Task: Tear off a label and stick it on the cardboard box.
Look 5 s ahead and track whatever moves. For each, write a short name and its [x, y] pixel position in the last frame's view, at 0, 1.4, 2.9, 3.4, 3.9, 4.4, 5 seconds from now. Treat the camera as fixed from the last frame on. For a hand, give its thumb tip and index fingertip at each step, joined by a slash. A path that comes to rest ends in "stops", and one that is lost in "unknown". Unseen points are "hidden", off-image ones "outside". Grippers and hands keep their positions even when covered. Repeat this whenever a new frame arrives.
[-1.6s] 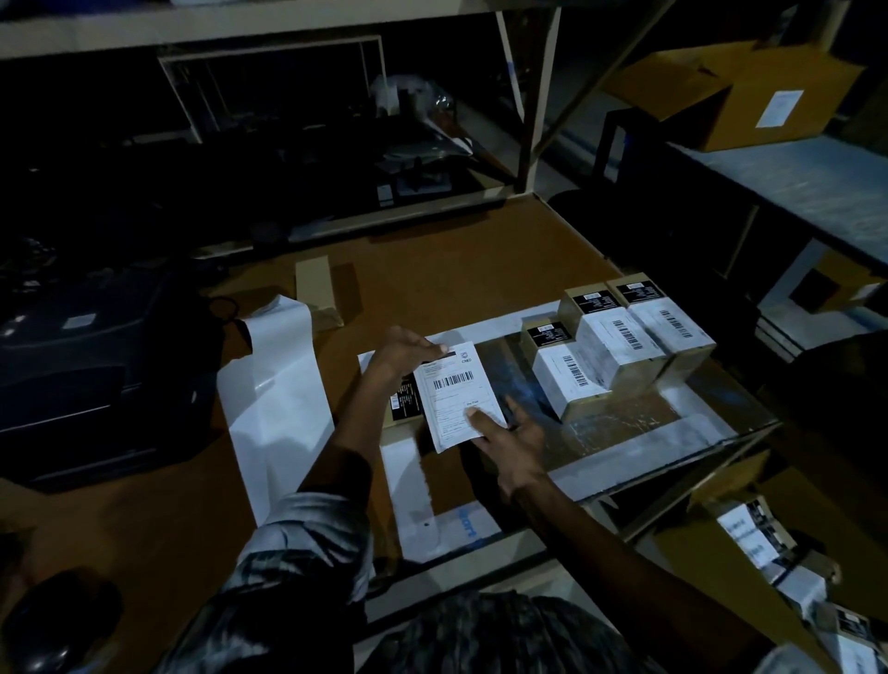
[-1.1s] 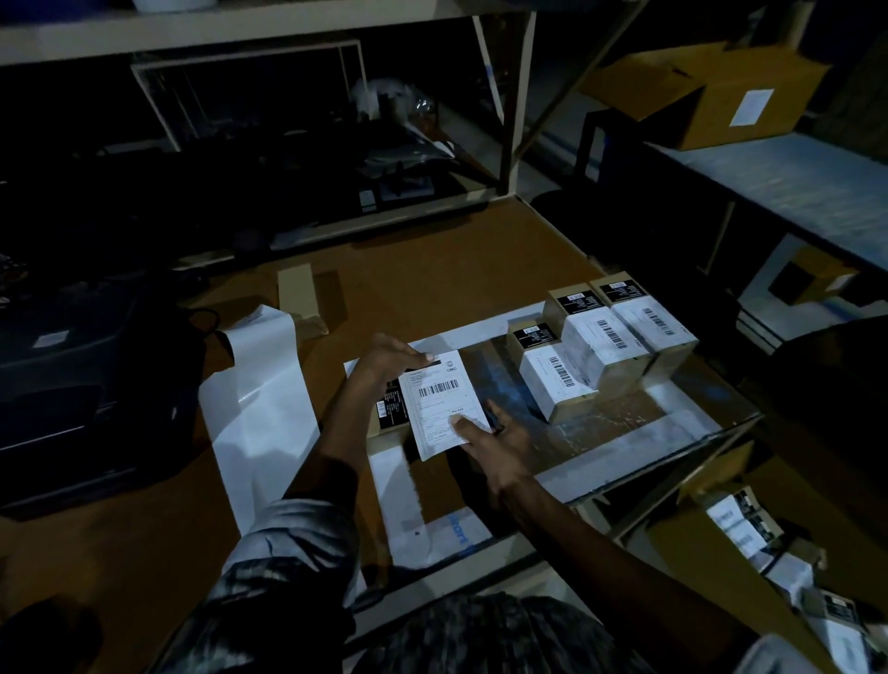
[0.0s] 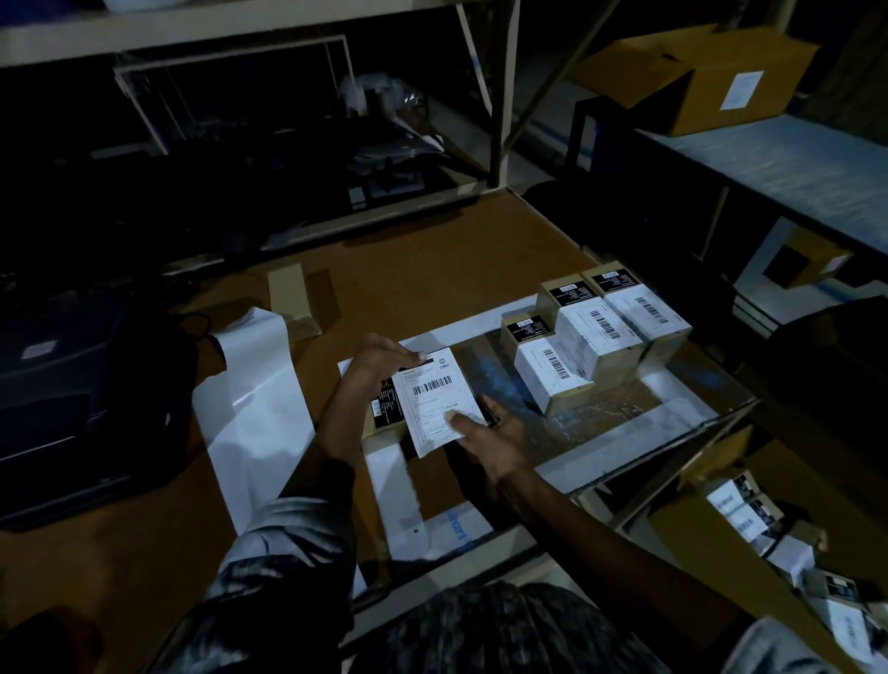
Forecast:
small cardboard box with black sticker: [398, 404] [405, 398] [416, 386] [424, 377] stops
left hand: [427, 358]/[414, 361] [403, 376]/[381, 368] [400, 372]/[397, 353] [416, 372]/[416, 369] [415, 370]/[406, 374] [401, 377]/[399, 377] [414, 391]/[411, 379]
right hand: [446, 420]/[460, 404] [439, 411]/[471, 359] [459, 370]/[463, 334] [441, 375]/[423, 364] [428, 370]/[430, 374] [417, 371]/[421, 374] [450, 370]/[438, 350]

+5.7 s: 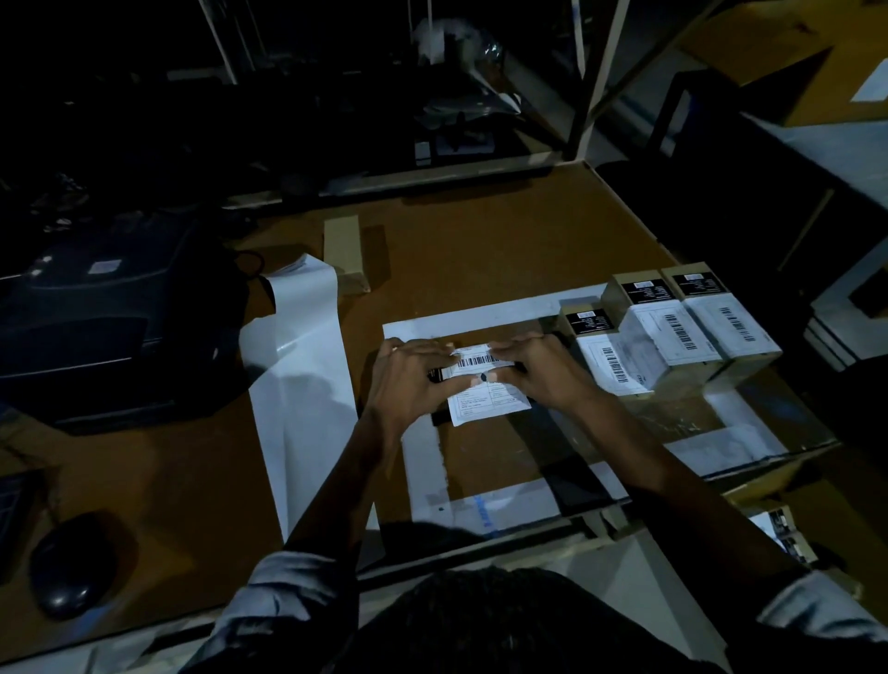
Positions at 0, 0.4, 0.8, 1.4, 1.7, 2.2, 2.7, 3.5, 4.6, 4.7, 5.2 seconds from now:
small cardboard box with black sticker: [465, 366] [457, 361] [457, 357] [461, 354] [459, 351] [459, 351] [458, 343] [456, 336] [443, 368] [445, 359] [448, 342]
white barcode shipping label: [483, 382] [476, 364] [474, 357] [476, 355] [474, 352] [473, 350] [472, 340] [470, 333] [462, 365] [462, 358] [466, 334]
left hand: [474, 372]/[455, 358] [471, 348]/[451, 344] [468, 344]/[452, 335] [478, 381]/[437, 349] [475, 355]/[447, 347] [479, 367]/[438, 351] [476, 349]/[435, 349] [470, 352]/[455, 324] [437, 340]/[442, 341] [430, 328]/[435, 340] [428, 310]/[417, 343]
right hand: [496, 377]/[490, 348] [492, 342]/[492, 352] [495, 341]/[490, 352] [495, 396]/[481, 339] [477, 353]/[479, 336] [474, 388]/[479, 334] [477, 364]/[479, 328] [475, 353]/[482, 324] [439, 389]/[463, 339] [440, 387]/[459, 334] [469, 353]/[488, 312]

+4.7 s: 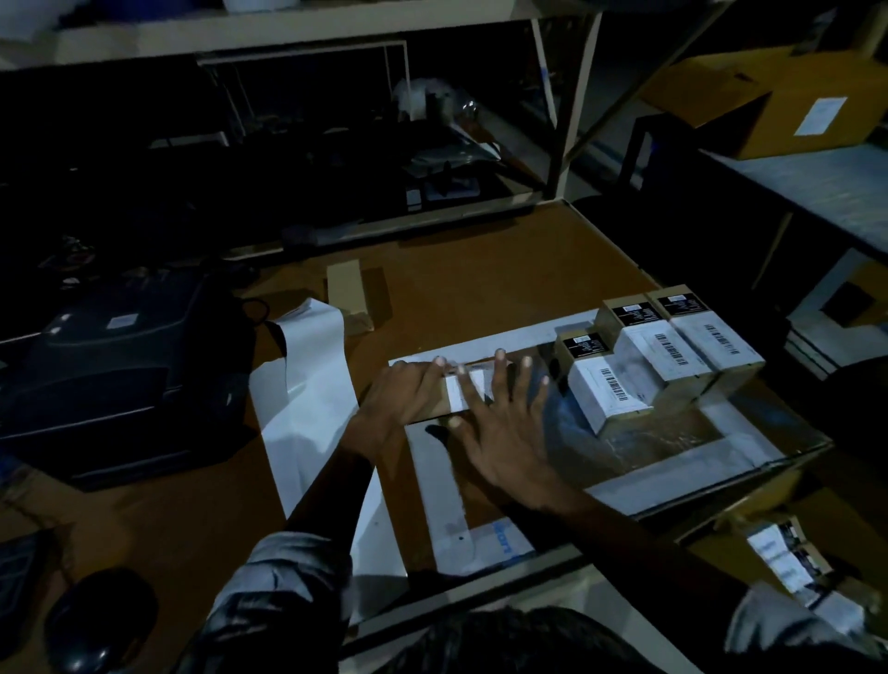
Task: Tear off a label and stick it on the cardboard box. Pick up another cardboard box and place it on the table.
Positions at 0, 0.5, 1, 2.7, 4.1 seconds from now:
small cardboard box with black sticker: [454, 389] [456, 373] [469, 400] [614, 363] [613, 356]
white barcode shipping label: [470, 386] [472, 363] [484, 395] [623, 368] [623, 365]
small cardboard box with black sticker: [348, 295] [348, 295] [348, 295] [348, 295] [385, 271]
left hand: [437, 360]/[442, 372] [433, 344]/[424, 375] [455, 406]/[450, 380] [586, 363]/[581, 336] [402, 283]/[344, 251]
right hand: [452, 416]/[465, 364] [476, 382]/[491, 342] [491, 401]/[542, 338] [608, 404]/[643, 370] [493, 416]/[487, 409]

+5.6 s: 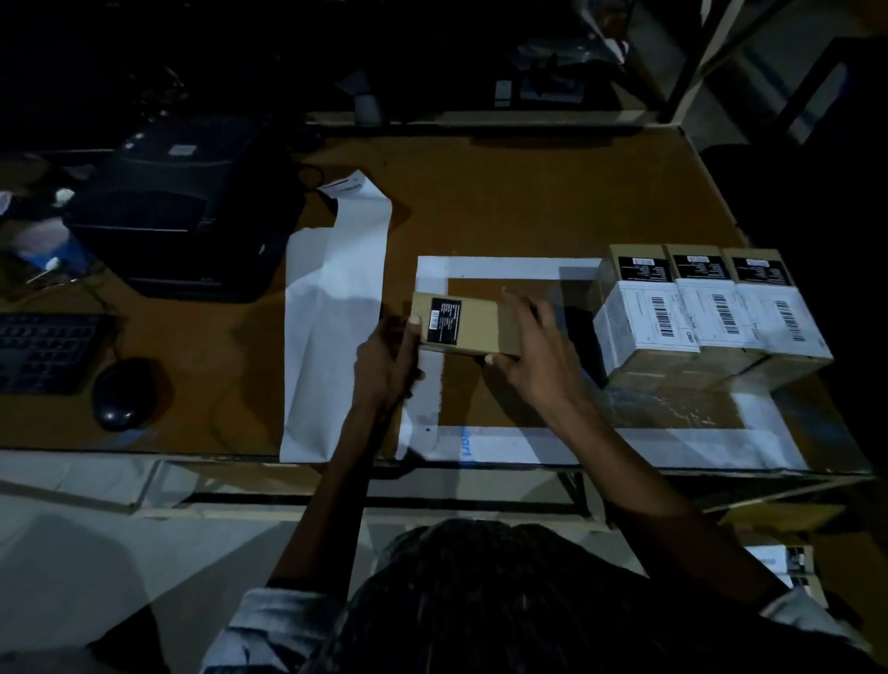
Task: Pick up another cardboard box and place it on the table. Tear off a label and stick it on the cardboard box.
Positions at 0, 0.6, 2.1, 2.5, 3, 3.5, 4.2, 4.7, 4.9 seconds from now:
small cardboard box with black sticker: [468, 325] [478, 315] [491, 314] stops
white barcode shipping label: [341, 183] [341, 183] [374, 229] [379, 228] [387, 226] [359, 242] [351, 234] stops
long white label backing strip: [332, 327] [332, 327] [325, 340] [326, 293] [295, 268] [309, 314] [300, 311] [311, 310] [311, 308]
left hand: [416, 315]/[416, 330] [411, 301]/[411, 301] [335, 336]/[293, 309] [332, 248]/[341, 254] [303, 172]/[341, 200] [337, 280]/[327, 242] [369, 284]/[367, 270] [355, 275]/[359, 267] [362, 282]/[360, 265]
right hand: [492, 356]/[508, 290] [471, 321]/[491, 277] [381, 268]/[401, 263] [351, 195]/[389, 157] [357, 259]/[349, 254] [354, 303]/[364, 286] stops

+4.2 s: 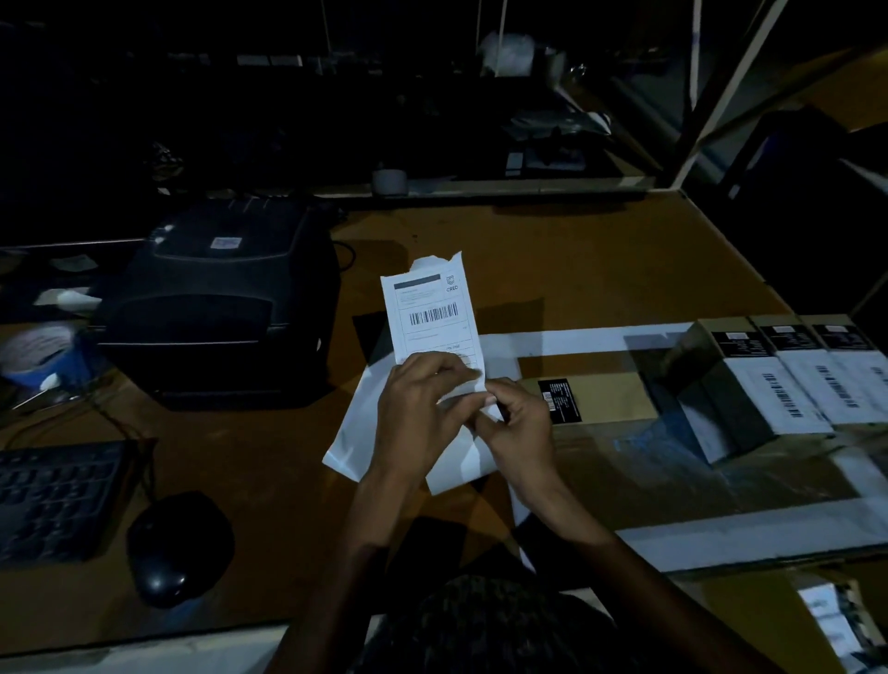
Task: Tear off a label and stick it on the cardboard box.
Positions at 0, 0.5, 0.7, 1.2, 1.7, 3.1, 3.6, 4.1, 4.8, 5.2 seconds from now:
white barcode shipping label: [434, 327] [430, 324] [434, 322] [438, 320] [442, 331] [435, 306] [376, 315] [327, 268] [500, 283] [643, 314]
long white label backing strip: [437, 438] [443, 436] [445, 435] [447, 434] [448, 440] [443, 407] [447, 394] [432, 392] [400, 376] [400, 376]
left hand: [486, 389]/[472, 370] [462, 377]/[463, 367] [473, 386]/[463, 364] [471, 379]/[467, 366] [457, 375]/[457, 369] [387, 314]/[394, 326] [301, 286]/[308, 291] [273, 272]/[282, 286] [516, 367]/[513, 363] [604, 387]/[586, 368]
right hand: [462, 409]/[460, 387] [456, 402]/[457, 386] [460, 403]/[458, 387] [460, 400]/[461, 384] [458, 401]/[457, 389] [478, 378]/[486, 351] [500, 384]/[515, 354] [501, 363]/[522, 330] [528, 327]/[506, 344] [629, 358]/[617, 349]

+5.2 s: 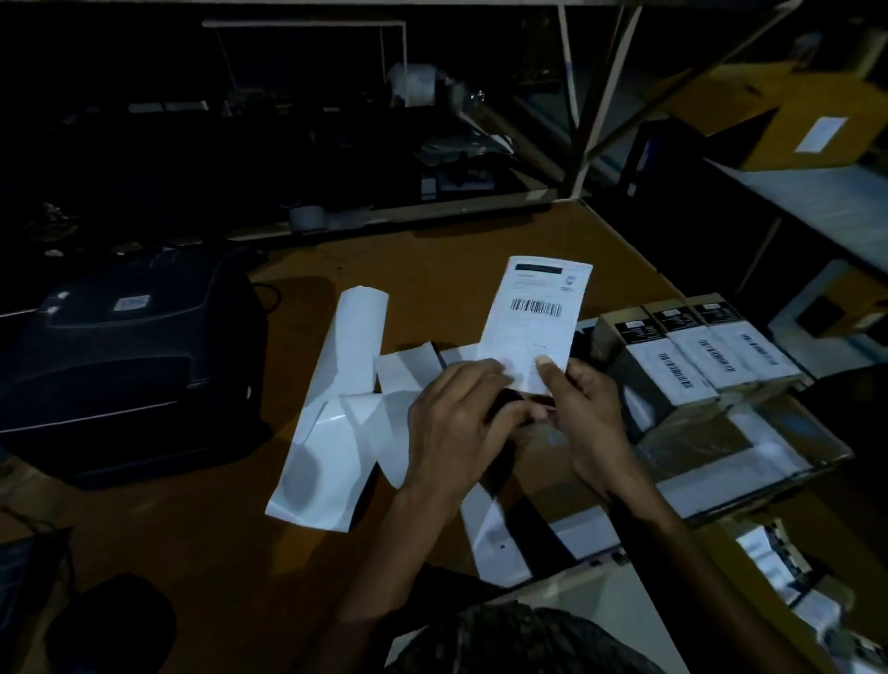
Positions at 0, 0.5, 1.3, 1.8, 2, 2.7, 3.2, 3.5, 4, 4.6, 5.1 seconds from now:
white barcode shipping label: [534, 322] [552, 381] [543, 403] [537, 405] [540, 406] [539, 408] [540, 410] [541, 409] [542, 411] [538, 410] [531, 391]
left hand: [519, 391]/[502, 376] [528, 325]/[525, 330] [525, 353]/[517, 363] [518, 355]/[508, 366] [521, 360]/[511, 370] [520, 362]/[507, 371] [520, 364]/[508, 371] [521, 364]/[509, 372] [523, 366]/[512, 373] [528, 373]/[483, 346] [504, 387]/[479, 359]
right hand: [540, 360]/[530, 353] [561, 403]/[554, 397] [554, 415]/[544, 428] [550, 416]/[541, 429] [553, 417]/[545, 429] [551, 419]/[541, 429] [551, 424]/[545, 429] [554, 421]/[546, 431] [555, 421]/[553, 427] [550, 418]/[553, 435] [517, 410]/[518, 376]

